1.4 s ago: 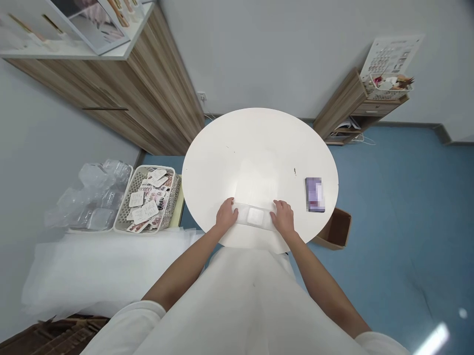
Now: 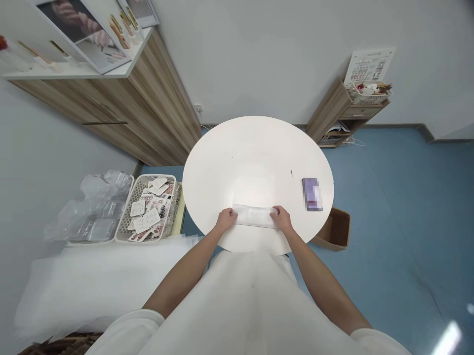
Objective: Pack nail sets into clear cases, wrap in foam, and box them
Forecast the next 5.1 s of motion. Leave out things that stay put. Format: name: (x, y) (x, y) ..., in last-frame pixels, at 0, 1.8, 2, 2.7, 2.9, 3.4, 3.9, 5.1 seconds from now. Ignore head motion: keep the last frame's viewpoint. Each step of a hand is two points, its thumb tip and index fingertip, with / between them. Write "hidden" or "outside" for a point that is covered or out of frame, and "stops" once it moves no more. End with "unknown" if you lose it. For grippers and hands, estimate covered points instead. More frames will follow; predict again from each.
left hand: (235, 215)/(233, 217) (244, 225)/(247, 213) (248, 234)/(254, 220) (251, 238)/(257, 223) (252, 240)/(257, 225) (240, 233)/(233, 218) (237, 225)/(228, 219) (251, 227)/(255, 220)
right hand: (273, 213)/(274, 207) (270, 222)/(278, 212) (265, 221)/(270, 212) (270, 221)/(270, 219) (264, 221)/(264, 217) (259, 226)/(258, 212) (257, 230)/(256, 216) (260, 221)/(257, 214)

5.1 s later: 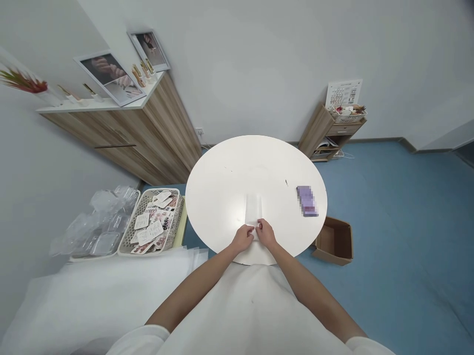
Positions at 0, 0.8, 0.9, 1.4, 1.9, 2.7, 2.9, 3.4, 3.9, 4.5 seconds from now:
white foam-wrapped nail case: (253, 217) (255, 225) (257, 230) (256, 224) (257, 223) (214, 210) (200, 206) (196, 202) stops
left hand: (251, 235)/(255, 228) (253, 238)/(253, 225) (253, 243)/(252, 230) (251, 230)/(250, 226) (252, 230)/(247, 226) (214, 222)/(208, 216) (199, 217)/(195, 209) (197, 213)/(190, 204) (209, 234)/(204, 227) (191, 291)/(188, 282)
right hand: (259, 228)/(256, 222) (261, 247)/(254, 230) (264, 250)/(256, 238) (260, 223)/(260, 223) (265, 234)/(265, 219) (218, 220)/(223, 208) (203, 214)/(208, 202) (200, 211)/(205, 198) (222, 227)/(224, 214) (213, 262)/(210, 257)

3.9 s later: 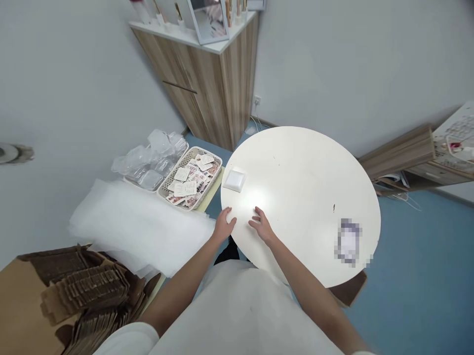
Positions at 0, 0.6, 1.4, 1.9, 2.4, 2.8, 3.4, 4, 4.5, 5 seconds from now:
brown cardboard mailer box: (26, 301) (26, 301) (63, 292) (67, 288) (54, 292) (57, 295) (77, 290) (154, 250) (263, 225) (283, 226)
left hand: (234, 218)/(231, 208) (204, 265)/(203, 254) outside outside outside outside outside outside (227, 268)/(228, 249) (261, 228)/(262, 222)
right hand: (250, 221)/(255, 207) (230, 249)/(227, 240) (34, 341)/(38, 319) (42, 316)/(50, 305) outside outside/(9, 337) (60, 354)/(46, 321) (169, 312)/(170, 276) (314, 269)/(312, 248) (318, 263)/(310, 253)

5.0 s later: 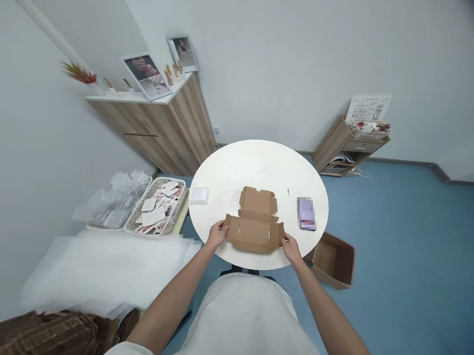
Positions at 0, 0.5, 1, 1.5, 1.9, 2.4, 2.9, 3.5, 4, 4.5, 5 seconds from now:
brown cardboard mailer box: (256, 222) (252, 218) (253, 217) (254, 213) (254, 215) (249, 219) (246, 222) stops
left hand: (228, 226)/(230, 222) (229, 233)/(227, 222) (235, 244)/(243, 237) (243, 238)/(247, 211) (244, 244)/(248, 212) (237, 249)/(230, 219) (223, 236)/(220, 226) (226, 234)/(227, 230) (230, 242)/(225, 222) (231, 254)/(231, 220) (235, 255)/(234, 221)
right hand: (284, 239)/(277, 234) (277, 235)/(283, 225) (271, 206)/(273, 204) (271, 208)/(270, 213) (268, 211)/(271, 208) (256, 250)/(256, 221) (251, 251)/(254, 222) (250, 257)/(251, 224) (250, 256)/(249, 225) (251, 249)/(260, 224) (265, 235)/(266, 231)

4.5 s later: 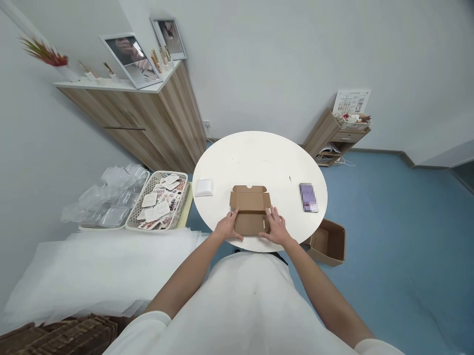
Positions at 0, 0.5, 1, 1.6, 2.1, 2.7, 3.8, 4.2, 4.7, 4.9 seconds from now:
white foam-wrapped nail case: (204, 186) (204, 186) (204, 186) (204, 186) (204, 186) (204, 186) (222, 195) (266, 200) (268, 205) (271, 204)
brown cardboard mailer box: (250, 211) (253, 211) (256, 210) (264, 204) (266, 196) stops
left hand: (243, 241)/(239, 209) (247, 241)/(242, 210) (252, 240)/(245, 210) (261, 227)/(246, 208) (261, 220)/(252, 205) (225, 208)/(216, 201) (216, 198)/(217, 198) (260, 207)/(260, 202) (268, 216)/(265, 211) (266, 207)/(262, 200)
right hand: (261, 234)/(268, 210) (274, 220)/(273, 217) (273, 223)/(273, 221) (277, 220)/(280, 213) (278, 216)/(281, 207) (252, 206)/(252, 199) (231, 199)/(232, 197) (273, 208)/(272, 203) (274, 215)/(270, 209) (279, 207)/(277, 200)

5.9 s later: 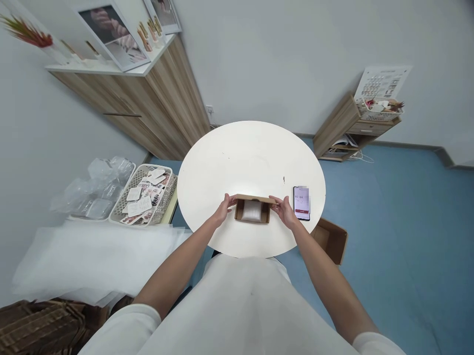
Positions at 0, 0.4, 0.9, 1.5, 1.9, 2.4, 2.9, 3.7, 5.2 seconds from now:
brown cardboard mailer box: (253, 207) (254, 213) (252, 215) (253, 208) (254, 206) (253, 207) (252, 207) (242, 218) (196, 185)
left hand: (226, 195)/(239, 195) (241, 218)/(240, 210) (243, 232)/(237, 214) (236, 209)/(237, 201) (237, 205)/(239, 199) (237, 203)/(238, 200) (237, 207)/(236, 202) (230, 225)/(226, 215) (188, 197)/(176, 187)
right hand: (287, 196)/(269, 197) (269, 223)/(267, 214) (265, 234)/(268, 218) (273, 206)/(269, 208) (272, 198)/(279, 209) (271, 201)/(267, 204) (269, 208)/(267, 201) (252, 230)/(259, 218) (199, 198)/(216, 186)

